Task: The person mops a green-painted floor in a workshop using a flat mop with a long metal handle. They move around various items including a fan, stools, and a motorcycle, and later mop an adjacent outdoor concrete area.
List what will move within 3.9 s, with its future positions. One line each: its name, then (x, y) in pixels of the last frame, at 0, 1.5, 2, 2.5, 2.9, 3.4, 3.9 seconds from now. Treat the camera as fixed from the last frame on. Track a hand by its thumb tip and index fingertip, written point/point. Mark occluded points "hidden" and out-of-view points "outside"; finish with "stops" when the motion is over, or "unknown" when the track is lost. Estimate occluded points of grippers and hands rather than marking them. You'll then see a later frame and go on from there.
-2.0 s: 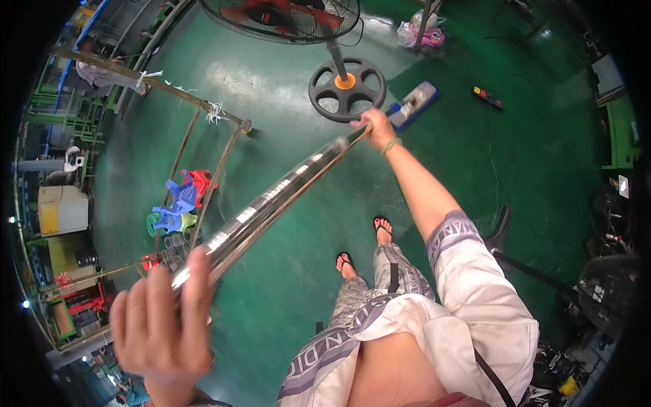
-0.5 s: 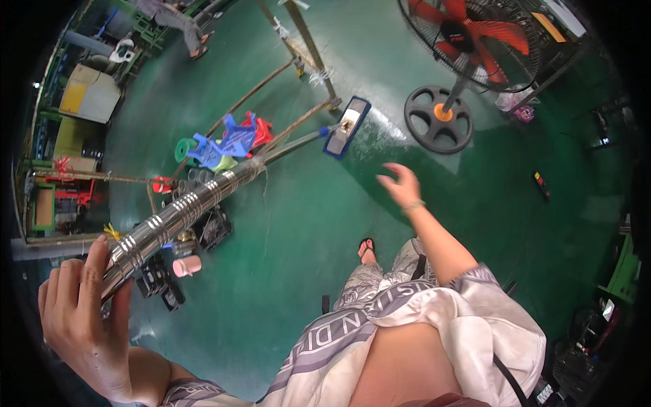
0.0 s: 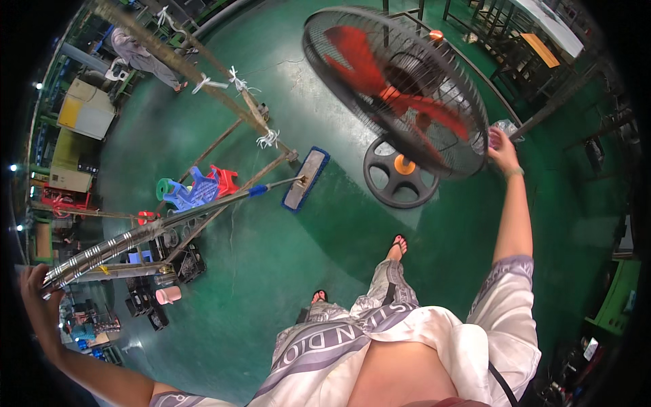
flat mop with long metal handle: hidden hidden hidden (143, 207) (145, 226) (161, 231) (179, 236)
black pedestal fan with orange blades: (404, 127) (528, 283) (494, 339) (489, 328) (569, 225) stops
right hand: (486, 149)/(491, 131) (536, 296)/(536, 299) (491, 351)/(496, 351) (506, 335)/(510, 338) (493, 341)/(488, 341) (204, 227)/(200, 198) (246, 222)/(241, 213)

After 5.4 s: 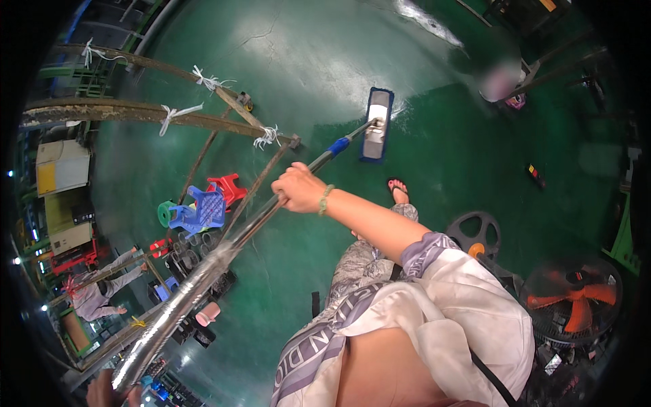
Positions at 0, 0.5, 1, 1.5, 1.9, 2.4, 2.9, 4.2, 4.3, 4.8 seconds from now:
flat mop with long metal handle: (222, 255) (360, 92) outside (450, 5) (464, 46) outside (394, 17) (297, 57) (318, 36) (350, 63)
left hand: (135, 380)/(111, 367) (272, 158)/(235, 145) unknown
right hand: (284, 199)/(285, 197) (385, 82)/(385, 82) (425, 23)/(431, 29) (438, 48)/(448, 56) (461, 80)/(468, 87) (404, 36)/(412, 42) (396, 21)/(401, 12) (317, 77)/(331, 70) (340, 62)/(354, 54) (370, 64)/(380, 58)

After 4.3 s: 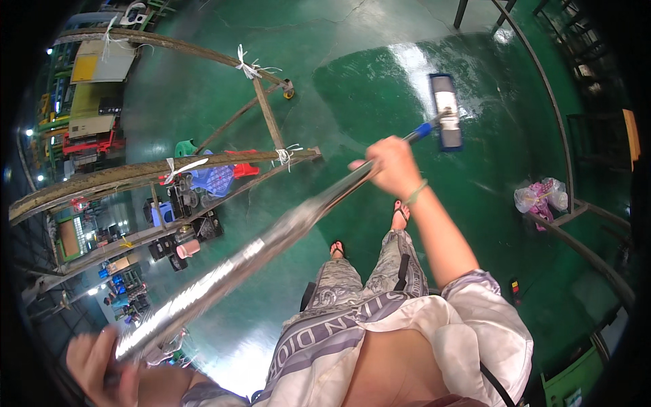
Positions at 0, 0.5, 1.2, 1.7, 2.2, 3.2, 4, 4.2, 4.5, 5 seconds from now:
flat mop with long metal handle: (304, 215) (363, 178) (210, 208) (334, 89) (334, 124) (260, 296) (188, 317) (178, 314) (188, 316) (266, 288)
left hand: (128, 366)/(100, 336) (236, 260)/(228, 235) (130, 377)/(113, 360) (220, 229)/(203, 195) (185, 240)/(176, 210) unknown
right hand: (355, 168)/(376, 164) (404, 147)/(418, 147) (253, 152)/(257, 148) (361, 70)/(360, 65) (371, 97)/(384, 96) (299, 299)/(306, 307) (227, 286)/(227, 286) (207, 282)/(206, 282) (211, 285)/(209, 285) (273, 260)/(264, 251)

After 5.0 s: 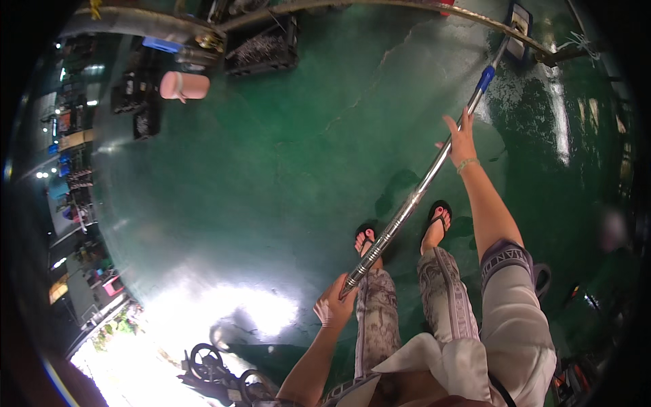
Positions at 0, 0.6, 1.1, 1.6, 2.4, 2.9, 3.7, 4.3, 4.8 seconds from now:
flat mop with long metal handle: (414, 198) (346, 284) (299, 325) (161, 359) outside outside outside outside (245, 404)
left hand: (355, 291)/(343, 277) (294, 356)/(284, 343) (215, 398)/(197, 383) outside unknown
right hand: (439, 145)/(443, 117) (382, 224)/(395, 214) (359, 250)/(376, 240) (197, 269)/(202, 250) (452, 160)/(476, 162) (476, 321)/(484, 332) (294, 313)/(324, 311) (176, 333)/(201, 320) (311, 352)/(316, 361)

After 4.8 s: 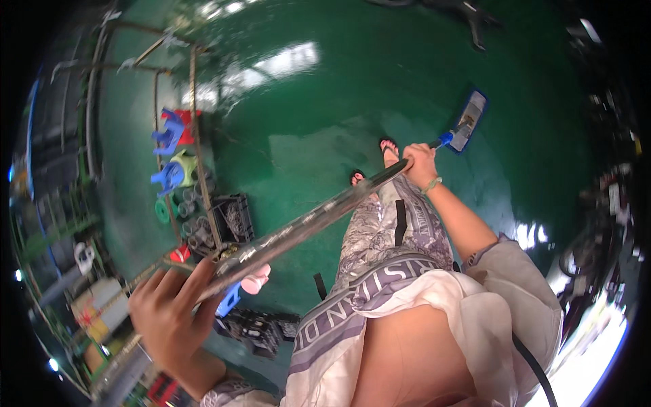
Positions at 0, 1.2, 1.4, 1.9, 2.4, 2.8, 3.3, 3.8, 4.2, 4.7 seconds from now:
flat mop with long metal handle: (328, 211) (315, 241) (246, 299) (252, 337) (402, 284) (455, 291) (348, 355) (306, 370) (322, 393) (303, 365)
left hand: (226, 312)/(208, 281) (222, 342)/(206, 322) (225, 397)/(205, 388) outside outside (391, 374)/(401, 368) outside outside outside outside
right hand: (384, 165)/(401, 160) (334, 216)/(340, 208) (263, 259)/(262, 250) (253, 295)/(254, 285) (384, 222)/(393, 217) (451, 239)/(462, 244) (356, 313)/(361, 307) (309, 336)/(304, 331) (323, 365)/(319, 361) (300, 329)/(297, 325)

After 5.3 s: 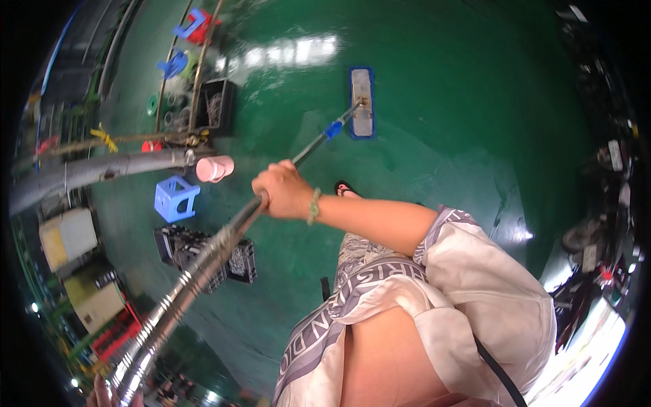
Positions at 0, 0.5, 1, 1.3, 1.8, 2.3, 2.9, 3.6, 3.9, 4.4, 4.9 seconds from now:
flat mop with long metal handle: (225, 239) (487, 232) (511, 249) (397, 290) (262, 333) (399, 388) (386, 351) (271, 343) (267, 314) (267, 371) (239, 325)
left hand: (129, 385)/(97, 368) (446, 296)/(470, 265) (490, 270)/(501, 255) outside outside outside outside/(323, 406) outside (280, 395)/(270, 392) outside (266, 390)/(256, 385)
right hand: (261, 202)/(266, 199) (474, 217)/(481, 218) (497, 237)/(507, 229) (391, 263)/(404, 244) (261, 287)/(257, 275) (397, 339)/(408, 335) (404, 305)/(408, 304) (269, 284)/(264, 277) (267, 260)/(262, 248) (266, 332)/(266, 321) (237, 293)/(230, 283)

